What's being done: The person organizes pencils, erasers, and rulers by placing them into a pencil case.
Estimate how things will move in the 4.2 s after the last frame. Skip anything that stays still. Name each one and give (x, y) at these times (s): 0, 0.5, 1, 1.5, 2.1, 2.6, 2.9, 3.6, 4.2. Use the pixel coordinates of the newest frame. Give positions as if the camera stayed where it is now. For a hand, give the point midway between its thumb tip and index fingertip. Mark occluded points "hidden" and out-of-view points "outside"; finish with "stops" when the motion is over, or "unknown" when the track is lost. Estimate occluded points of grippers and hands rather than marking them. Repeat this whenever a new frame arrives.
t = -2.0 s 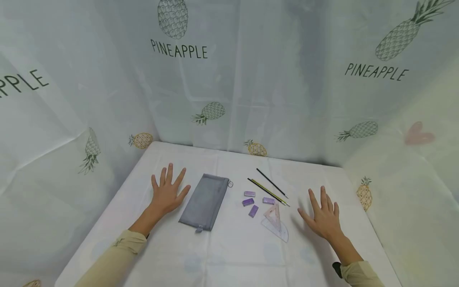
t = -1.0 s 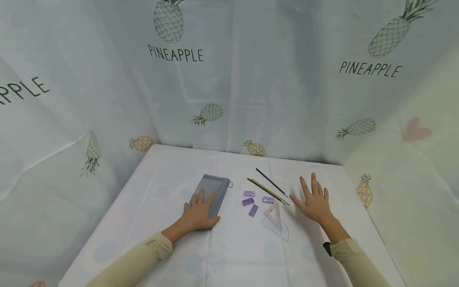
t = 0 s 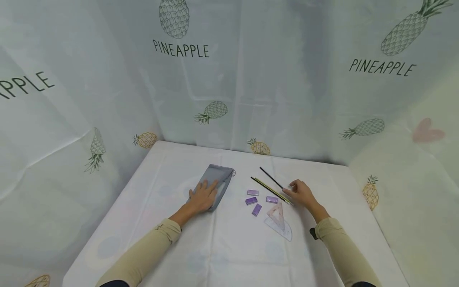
black pencil: (274, 180) (274, 180) (277, 181) (286, 183) (289, 175) (273, 175) (255, 181) (226, 189) (218, 184)
right hand: (290, 190) (289, 194) (292, 195) (301, 198) (300, 194) (279, 196) (259, 203) (229, 208) (216, 199)

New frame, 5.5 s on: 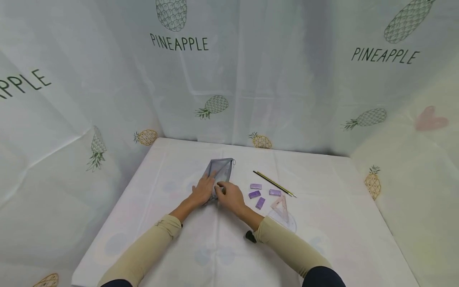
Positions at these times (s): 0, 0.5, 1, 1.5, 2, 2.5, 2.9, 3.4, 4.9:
yellow pencil: (276, 184) (276, 184) (276, 184) (276, 184) (276, 184) (276, 184) (276, 184) (276, 184) (293, 171)
right hand: (215, 187) (217, 196) (235, 187) (272, 177) (291, 178) (298, 182) (299, 187) (297, 192) (302, 189)

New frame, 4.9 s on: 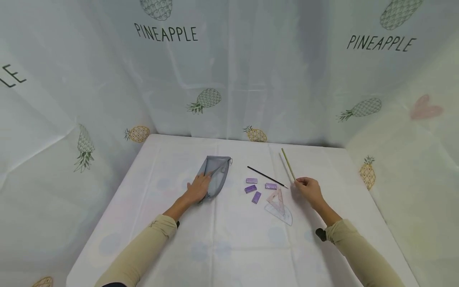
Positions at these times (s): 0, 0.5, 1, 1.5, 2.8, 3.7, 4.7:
yellow pencil: (289, 166) (270, 162) (238, 175) (220, 180) (204, 168) (205, 168) hidden
right hand: (298, 183) (278, 181) (248, 196) (226, 195) (206, 190) (211, 197) (260, 179)

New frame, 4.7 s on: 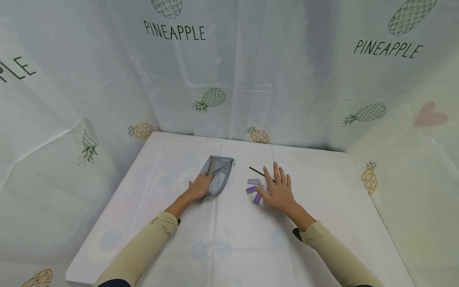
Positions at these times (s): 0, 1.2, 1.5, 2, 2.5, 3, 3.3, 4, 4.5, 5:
black pencil: (260, 173) (260, 173) (260, 173) (271, 174) (282, 168) (283, 164) (274, 162) (245, 171) (228, 175) (215, 172)
right hand: (262, 179) (294, 183) (290, 187) (289, 188) (297, 187) (295, 184) (283, 184) (253, 194) (236, 198) (217, 190)

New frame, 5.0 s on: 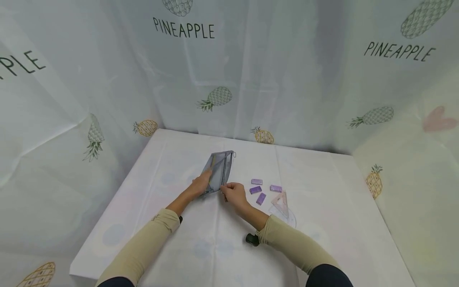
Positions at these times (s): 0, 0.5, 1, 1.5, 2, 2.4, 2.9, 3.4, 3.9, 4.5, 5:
black pencil: (224, 172) (220, 171) (215, 171) (216, 166) stops
right hand: (221, 190) (214, 186) (215, 192) (218, 183) (216, 191) (232, 182) (264, 177) (283, 178) (281, 190) (283, 187) (284, 185)

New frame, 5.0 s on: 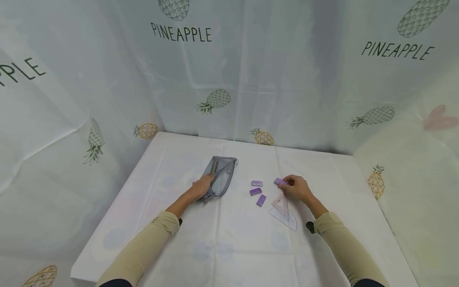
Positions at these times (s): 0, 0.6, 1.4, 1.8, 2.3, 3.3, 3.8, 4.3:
purple eraser: (280, 183) (284, 180) (266, 177) (243, 181) (223, 188) (217, 193) stops
right hand: (284, 186) (288, 182) (269, 182) (244, 184) (223, 191) (217, 195) (221, 188) (241, 176)

